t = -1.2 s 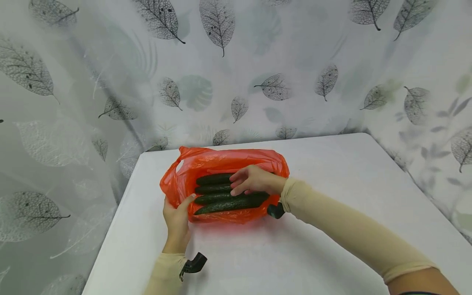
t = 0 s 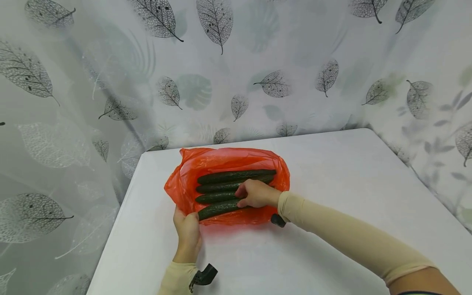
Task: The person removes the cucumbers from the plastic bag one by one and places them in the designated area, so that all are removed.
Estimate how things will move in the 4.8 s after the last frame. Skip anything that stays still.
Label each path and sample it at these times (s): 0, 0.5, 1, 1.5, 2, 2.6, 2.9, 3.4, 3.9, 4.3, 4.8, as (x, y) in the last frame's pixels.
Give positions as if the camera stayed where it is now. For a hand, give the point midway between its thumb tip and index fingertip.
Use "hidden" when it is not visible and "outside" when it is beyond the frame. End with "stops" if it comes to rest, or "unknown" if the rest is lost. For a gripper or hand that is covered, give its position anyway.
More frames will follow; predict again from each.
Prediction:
dark green cucumber: (233, 205) (234, 205) (234, 206) (232, 202) (229, 191) (234, 156) (249, 132) (288, 100) (301, 116) (309, 140) (325, 152)
right hand: (238, 202) (240, 206) (240, 206) (240, 201) (240, 190) (240, 164) (252, 145) (286, 115) (313, 120) (320, 140) (329, 153)

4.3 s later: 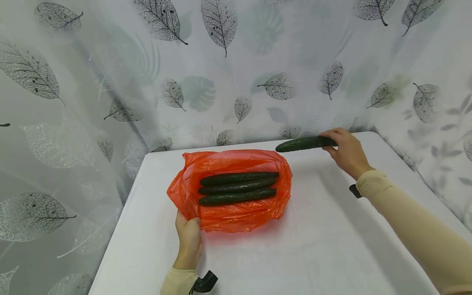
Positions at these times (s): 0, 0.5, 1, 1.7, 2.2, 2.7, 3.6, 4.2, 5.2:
dark green cucumber: (312, 143) (329, 155) stops
right hand: (324, 142) (333, 156) (335, 161) (330, 161) (322, 162) (309, 143) (245, 141) (229, 172) (231, 190)

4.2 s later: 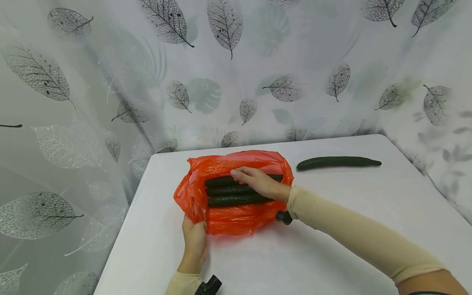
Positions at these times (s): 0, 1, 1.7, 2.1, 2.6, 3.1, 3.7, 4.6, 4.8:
dark green cucumber: (242, 200) (241, 202) (242, 202) (242, 203) (242, 203) (244, 200) (247, 188) (283, 121) (305, 107)
right hand: (234, 174) (235, 192) (236, 206) (240, 205) (243, 203) (245, 200) (253, 188) (281, 139) (298, 128)

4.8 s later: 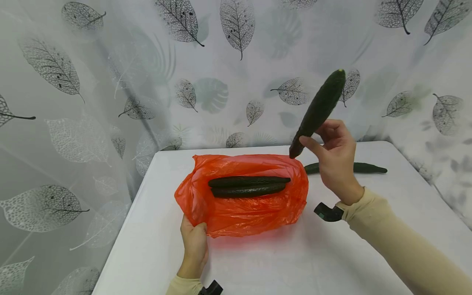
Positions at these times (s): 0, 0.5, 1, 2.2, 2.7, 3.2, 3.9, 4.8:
dark green cucumber: (318, 111) (328, 130) (333, 149) (350, 175) (350, 179) stops
right hand: (310, 132) (331, 135) (341, 151) (354, 178) (351, 181) (350, 182) (340, 171) (284, 167)

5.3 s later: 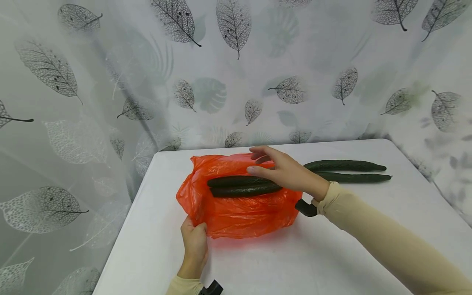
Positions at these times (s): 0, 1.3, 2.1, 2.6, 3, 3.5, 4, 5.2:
right hand: (251, 161) (242, 186) (245, 191) (246, 194) (247, 195) (247, 196) (250, 195) (252, 201)

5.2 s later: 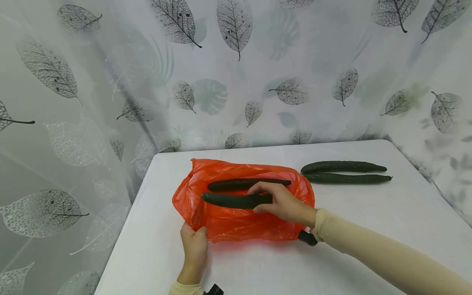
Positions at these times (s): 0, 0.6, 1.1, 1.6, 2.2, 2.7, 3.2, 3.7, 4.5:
dark green cucumber: (246, 202) (252, 165) (281, 138) (299, 140) (329, 159) (341, 177) (349, 183) stops
right hand: (253, 203) (261, 181) (282, 158) (306, 148) (335, 162) (347, 179) (352, 186) stops

